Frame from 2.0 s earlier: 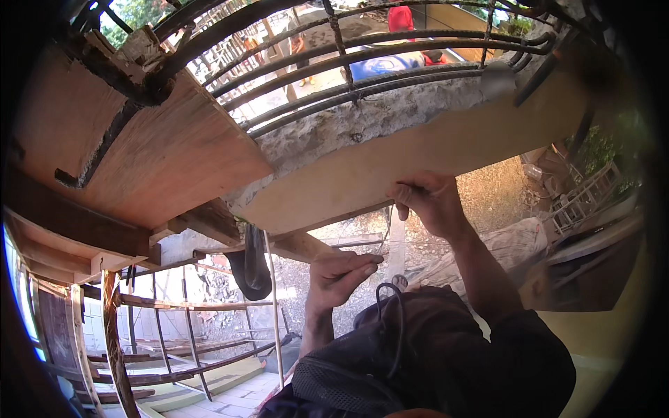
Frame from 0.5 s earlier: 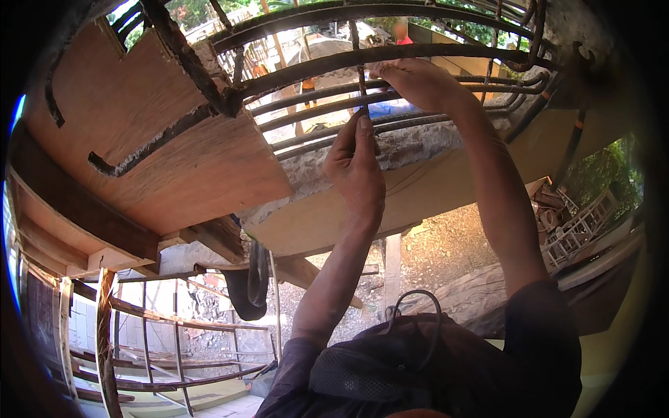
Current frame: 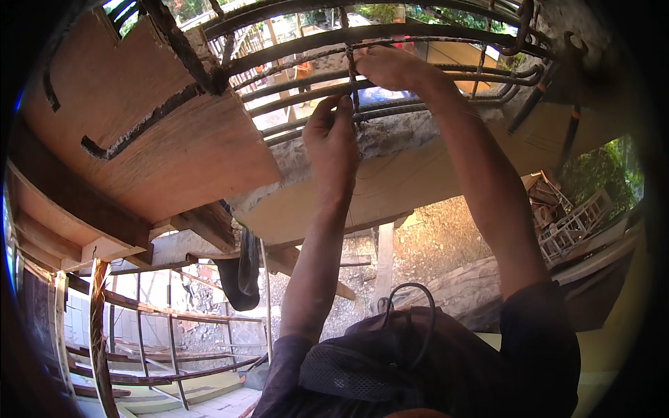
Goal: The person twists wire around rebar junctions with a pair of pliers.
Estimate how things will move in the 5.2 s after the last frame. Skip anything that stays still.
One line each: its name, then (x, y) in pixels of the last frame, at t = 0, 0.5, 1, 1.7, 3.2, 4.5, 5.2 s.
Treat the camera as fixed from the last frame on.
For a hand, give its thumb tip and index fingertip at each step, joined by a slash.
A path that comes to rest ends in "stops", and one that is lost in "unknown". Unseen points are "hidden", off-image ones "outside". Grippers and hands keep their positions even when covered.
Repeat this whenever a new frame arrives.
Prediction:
thin tie wire: (355, 94) (355, 87) (360, 84) (362, 89) (356, 90) (349, 92) (359, 107)
right hand: (357, 63)/(358, 70) (363, 67)/(363, 65) (364, 53)/(373, 56) (367, 71)/(366, 62) (362, 66)/(365, 64) (366, 94)/(367, 85) (367, 90)/(367, 92)

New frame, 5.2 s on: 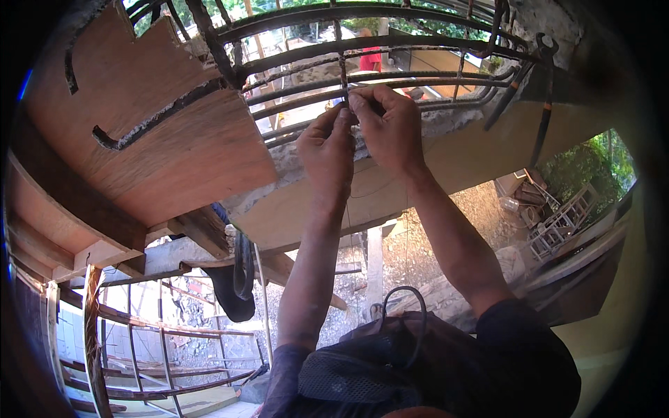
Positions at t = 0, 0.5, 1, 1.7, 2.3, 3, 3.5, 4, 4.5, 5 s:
black pincer pliers with orange bands: (534, 84) (534, 84) (534, 84) (534, 84) (513, 86) (601, 191) (564, 243) (535, 202) (537, 207) (438, 265)
thin tie wire: (350, 113) (368, 126) (352, 129) (358, 151) (364, 154) (356, 147) (357, 155) (360, 158) (349, 160) (347, 152)
left hand: (346, 112)/(349, 106) (386, 140)/(383, 130) (341, 105)/(350, 114) (346, 104)/(353, 107) (359, 108)/(352, 116) (357, 114)/(350, 117) (353, 115)/(349, 118) (353, 114)/(349, 118) (348, 114)/(346, 120) (346, 113)/(343, 118)
right hand: (357, 97)/(357, 99) (357, 107)/(363, 110) (367, 101)/(360, 107) (543, 110)/(551, 101) (547, 74)/(530, 62) (613, 196)/(610, 172) (592, 235)/(586, 231) (540, 227)/(538, 212) (544, 192)/(536, 191) (427, 264)/(427, 255)

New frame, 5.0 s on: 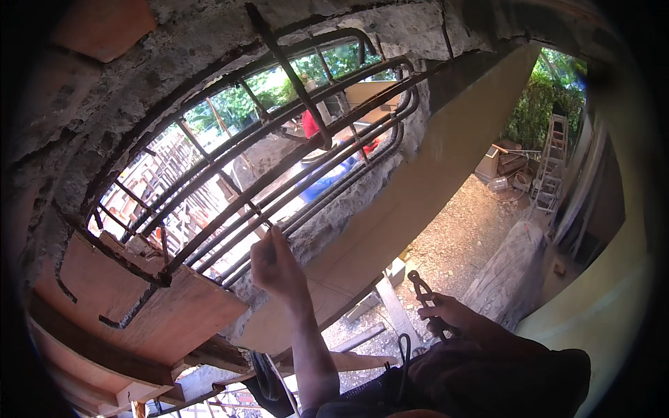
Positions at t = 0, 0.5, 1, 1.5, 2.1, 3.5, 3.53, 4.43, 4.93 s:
black pincer pliers with orange bands: (431, 306) (366, 261) (321, 244) (318, 249) (329, 233) (335, 207) (336, 206) (331, 216) (326, 231)
thin tie wire: (293, 261) (299, 269) (302, 264) (301, 252) (286, 218) (282, 208) (281, 206) hidden hidden
left hand: (276, 230)/(277, 234) (276, 229)/(275, 233) (284, 232)/(281, 234) (291, 235)/(276, 228) (302, 200)/(320, 216) (301, 181)/(320, 208) (301, 180)/(320, 206) (298, 187)/(316, 214) (299, 196)/(310, 215)
right hand: (420, 310)/(420, 299) (372, 278)/(360, 252) (334, 261)/(319, 224) (328, 258)/(330, 254) (368, 249)/(358, 225) (386, 205)/(377, 186) (388, 203)/(378, 184) (374, 224)/(369, 199) (366, 249)/(380, 245)

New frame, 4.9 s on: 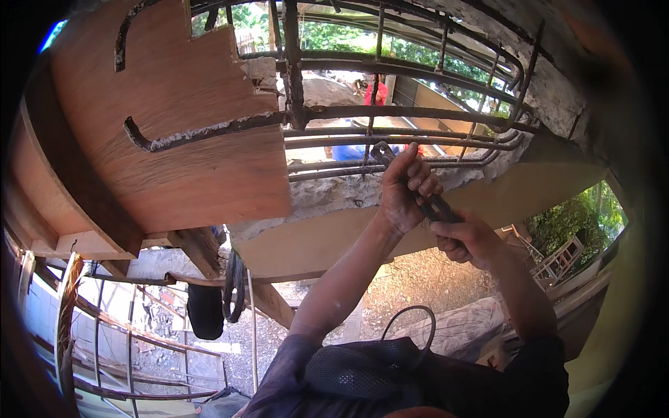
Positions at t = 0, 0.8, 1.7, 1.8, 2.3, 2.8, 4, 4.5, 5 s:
black pincer pliers with orange bands: (418, 190) (427, 180) (428, 183) (427, 184) (414, 204) (426, 191) (423, 198) (410, 209) (413, 201)
left hand: (407, 147)/(408, 169) (420, 141)/(414, 167) (424, 137)/(425, 162) (424, 141)/(425, 163) (411, 151)/(402, 187) (418, 142)/(414, 176) (417, 145)/(412, 176) (407, 152)/(401, 183) (417, 153)/(416, 174)
right hand: (434, 226)/(444, 231) (460, 210)/(464, 185) (452, 218)/(454, 194) (446, 226)/(446, 205) (427, 246)/(420, 248) (448, 236)/(463, 204) (435, 248)/(452, 219) (425, 254)/(408, 261) (416, 253)/(423, 253)

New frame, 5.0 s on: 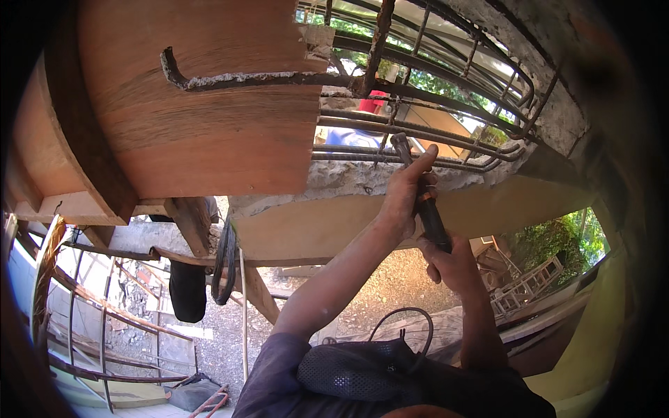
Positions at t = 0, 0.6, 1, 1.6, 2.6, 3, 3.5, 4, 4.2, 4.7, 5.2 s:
black pincer pliers with orange bands: (422, 193) (417, 195) (407, 205) (410, 195) (419, 197) (404, 203) (409, 200) (406, 199) (408, 202) (413, 200) (406, 200)
thin tie wire: hidden hidden hidden hidden (407, 203) (411, 224) (402, 212) (405, 236) (428, 232) (419, 236) (408, 240)
left hand: (432, 148)/(427, 167) (420, 147)/(418, 159) (419, 158)/(416, 172) (419, 162)/(414, 180) (417, 157)/(415, 173) (404, 156)/(408, 171) (409, 154)/(413, 169) (410, 153)/(411, 168) (403, 149)/(411, 165) (408, 152)/(412, 167) (413, 153)/(411, 169)
right hand: (419, 245)/(424, 245) (408, 243)/(418, 229) (408, 244)/(395, 241) (400, 234)/(403, 231) (460, 270)/(460, 277) (455, 297)/(457, 302) (411, 320)/(403, 335) (408, 246)/(419, 230) (444, 224)/(447, 224) (464, 278)/(460, 273) (410, 277)/(410, 276)

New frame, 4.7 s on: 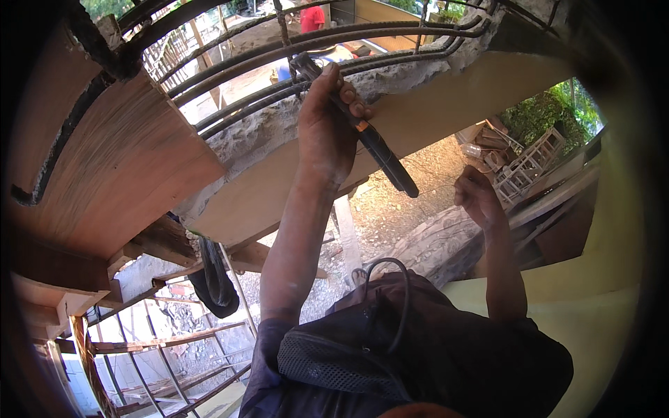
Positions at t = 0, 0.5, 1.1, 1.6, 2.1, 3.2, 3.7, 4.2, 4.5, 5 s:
black pincer pliers with orange bands: (355, 123) (354, 123) (343, 134) (347, 132) (359, 122) (358, 179) (370, 197) (379, 191) (376, 179) (401, 227)
thin tie wire: (382, 163) (368, 174) (349, 205) (401, 153) hidden (324, 103) (331, 107) (320, 85) (334, 107) (357, 153)
left hand: (325, 68)/(339, 84) (333, 67)/(340, 86) (328, 69)/(331, 90) (326, 63)/(334, 85) (318, 69)/(339, 80) (327, 92)/(344, 103) (313, 91)/(338, 96) (309, 90)/(331, 106) (316, 83)/(336, 105) (310, 86)/(323, 106)
right hand: (461, 186)/(456, 180) (396, 205)/(397, 202) (355, 274)/(348, 276) (456, 192)/(445, 209) (406, 149)/(388, 134) (384, 232)/(364, 189) (383, 249)/(364, 213) (395, 235)/(382, 207) (392, 217)/(393, 183) (407, 237)/(405, 220)

